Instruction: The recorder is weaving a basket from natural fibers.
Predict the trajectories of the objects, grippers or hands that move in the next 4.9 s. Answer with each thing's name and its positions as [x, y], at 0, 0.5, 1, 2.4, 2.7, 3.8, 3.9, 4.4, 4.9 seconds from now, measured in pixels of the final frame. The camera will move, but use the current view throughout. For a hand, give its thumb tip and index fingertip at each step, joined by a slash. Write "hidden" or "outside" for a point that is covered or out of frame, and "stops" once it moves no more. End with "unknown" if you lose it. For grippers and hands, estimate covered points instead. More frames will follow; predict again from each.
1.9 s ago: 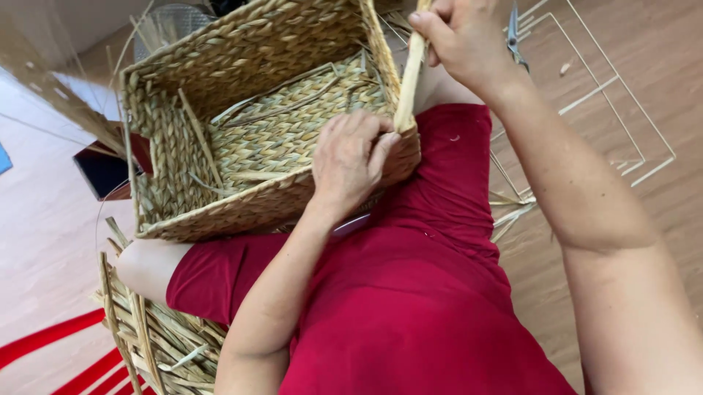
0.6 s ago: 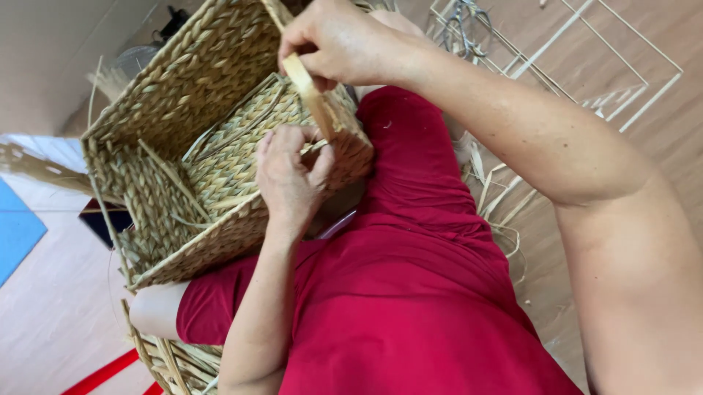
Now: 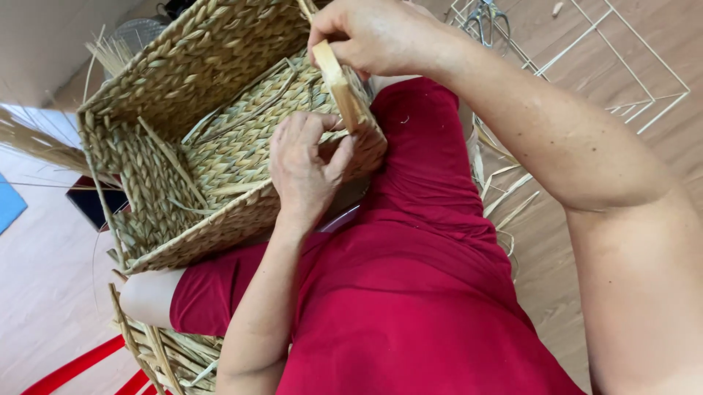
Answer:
rectangular woven basket: [228, 134] [226, 131] [204, 139] [192, 153] [192, 149] [191, 150] [194, 150] [198, 146] [204, 149]
flat fiber weaving strand: [337, 86] [342, 94] [334, 102] [334, 46] [341, 61] [334, 109] [339, 114] [433, 105] [434, 82]
left hand: [349, 139]/[334, 126] [350, 130]/[334, 123] [336, 125]/[327, 126] [341, 143]/[329, 128] [341, 134]/[333, 127] [340, 124]/[331, 126] [339, 125]/[329, 126] [350, 138]/[343, 127] [348, 145]/[336, 124]
right hand: [319, 60]/[317, 62] [336, 105]/[319, 95] [351, 143]/[346, 127] outside [327, 30]/[311, 17] [369, 134]/[361, 118] [360, 151]/[354, 135] [510, 76]/[508, 77] [401, 105]/[390, 105]

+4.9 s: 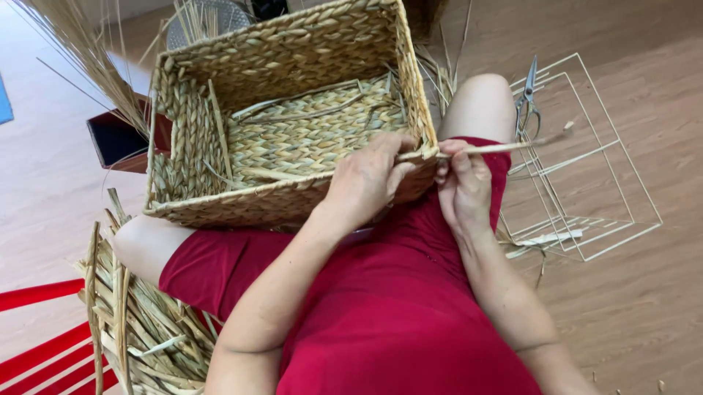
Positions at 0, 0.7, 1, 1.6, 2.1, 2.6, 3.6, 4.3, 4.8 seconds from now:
rectangular woven basket: [291, 118] [285, 119] [289, 121] [290, 128] [287, 125] [291, 114] [277, 148] [291, 116] [300, 109]
flat fiber weaving strand: [494, 148] [492, 128] [496, 126] [503, 125] [505, 123] [473, 111] [420, 242] [381, 133] [385, 180]
left hand: [413, 167]/[411, 146] [420, 154]/[409, 142] [323, 191]/[310, 167] [242, 212]/[229, 187] [292, 193]/[278, 169] [443, 128]/[427, 138] [311, 266]/[318, 251] [300, 217]/[316, 205] [342, 212]/[337, 208]
right hand: [460, 155]/[449, 152] [473, 133]/[461, 132] [477, 130]/[465, 129] [484, 128]/[472, 130] [484, 125]/[472, 125] [465, 124]/[452, 124] [376, 230]/[387, 220] [401, 143]/[384, 130] [403, 188]/[391, 164]

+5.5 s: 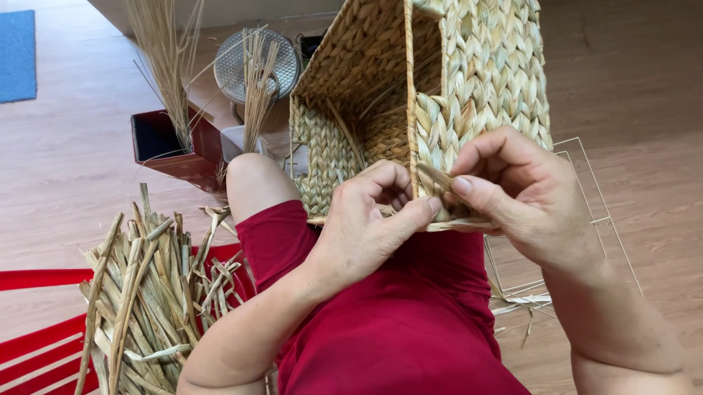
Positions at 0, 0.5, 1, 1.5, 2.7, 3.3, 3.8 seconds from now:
flat fiber weaving strand: [448, 187] [436, 187] [436, 184] [429, 191] [457, 197] [431, 192] [377, 199]
left hand: [431, 204]/[418, 203] [416, 210]/[405, 202] [415, 206]/[407, 205] [409, 207]/[408, 201] [403, 197]/[407, 186] [390, 177]/[383, 170] [351, 181]/[366, 143]
right hand: [464, 182]/[459, 170] [420, 192]/[424, 175] [420, 187]/[426, 172] [446, 190]/[439, 177] [429, 192]/[433, 182] [452, 204]/[445, 177] [457, 209]/[449, 186]

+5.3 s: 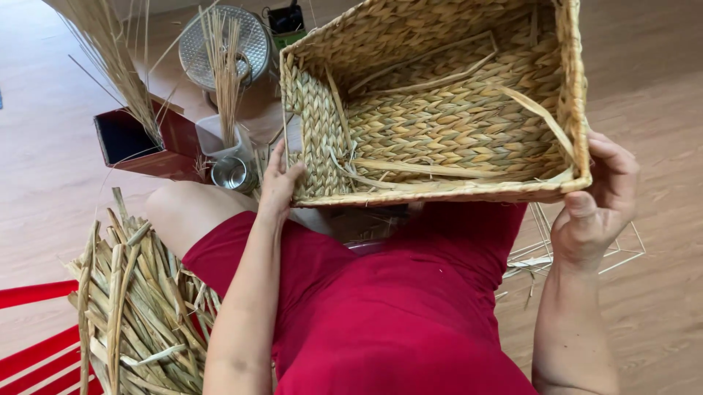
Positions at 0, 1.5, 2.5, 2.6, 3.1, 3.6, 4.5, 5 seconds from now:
rectangular woven basket: [434, 104] [329, 140] [318, 146] [320, 145] [335, 137] stops
flat fiber weaving strand: [544, 118] [544, 118] [461, 170] [460, 170] [440, 160] [436, 256] stops
metal scissors: hidden [533, 135] [503, 181] [500, 179] [521, 135] [499, 137] stops
bunch of loose fiber scraps: [417, 170] [417, 170] [417, 170] [417, 170] [417, 170] [357, 192] [316, 172] [248, 83]
left hand: [302, 163]/[284, 141] [238, 187]/[212, 160] [444, 167]/[440, 159] [448, 166]/[443, 159] [405, 153]/[406, 147] [327, 192]/[329, 179] [298, 195]/[284, 175] [226, 80]/[235, 97]
right hand: [577, 197]/[596, 143] [521, 158]/[537, 151] [522, 215]/[516, 170] [516, 211]/[511, 169] [513, 169]/[508, 150] [494, 155]/[499, 142] stops

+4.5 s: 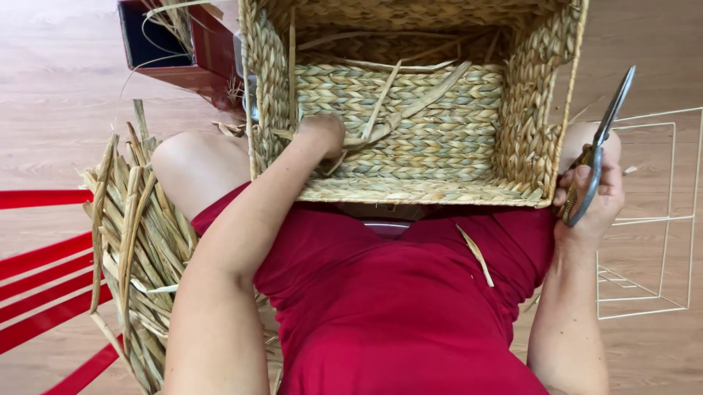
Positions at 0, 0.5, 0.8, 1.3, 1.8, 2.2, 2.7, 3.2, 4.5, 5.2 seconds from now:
rectangular woven basket: [404, 101] [404, 101] [404, 101] [404, 101] [404, 101] [404, 101] [404, 101] [404, 101] [401, 84] [423, 106]
metal scissors: [596, 146] [595, 145] [590, 145] [586, 152] [611, 158] [621, 195] [600, 151] [642, 132] [642, 132] hidden
bunch of loose fiber scraps: [368, 132] [325, 17] [357, 95] [389, 88] [389, 82] [216, 42] [196, 95] [619, 137] hidden hidden
left hand: [342, 152]/[332, 127] [299, 7]/[304, 31] [333, 110]/[338, 89] [351, 97]/[356, 87] [351, 89]/[349, 84] [218, 5]/[232, 29] [160, 103]/[210, 98] [509, 186]/[513, 161] [263, 80]/[256, 64] [204, 65]/[223, 25]
right hand: [584, 164]/[592, 152] [580, 164]/[587, 153] [576, 164]/[585, 152] [574, 171]/[581, 157] [608, 178]/[595, 162] [613, 196]/[619, 194] [581, 168]/[615, 158] [610, 190]/[577, 151] [555, 59]/[536, 60] [664, 76]/[610, 55]

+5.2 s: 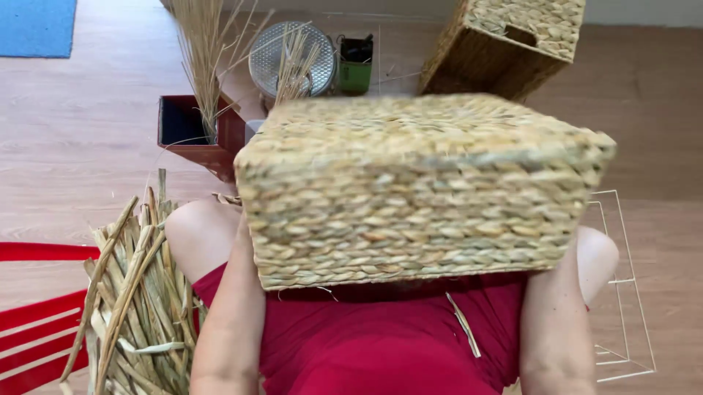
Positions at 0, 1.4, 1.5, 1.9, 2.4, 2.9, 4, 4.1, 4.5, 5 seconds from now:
rectangular woven basket: [417, 189] [420, 168] [427, 172] [430, 165] [424, 162] [435, 157] [436, 166] [440, 173] stops
left hand: [239, 147]/[257, 116] [254, 138]/[276, 142] [250, 154]/[255, 175] [286, 149]/[299, 140] [254, 155]/[270, 139] [330, 230]/[341, 233] [308, 241]/[312, 252] [316, 249]/[319, 270] [393, 273]/[397, 260] [279, 244]/[272, 233]
right hand: [609, 177]/[565, 156] [578, 189]/[549, 174] [616, 171]/[582, 158] [592, 187]/[571, 175] [592, 163]/[565, 150] [585, 165]/[564, 153] [604, 182]/[590, 164] [640, 208]/[625, 194] [474, 262]/[460, 259] [573, 271]/[561, 293]

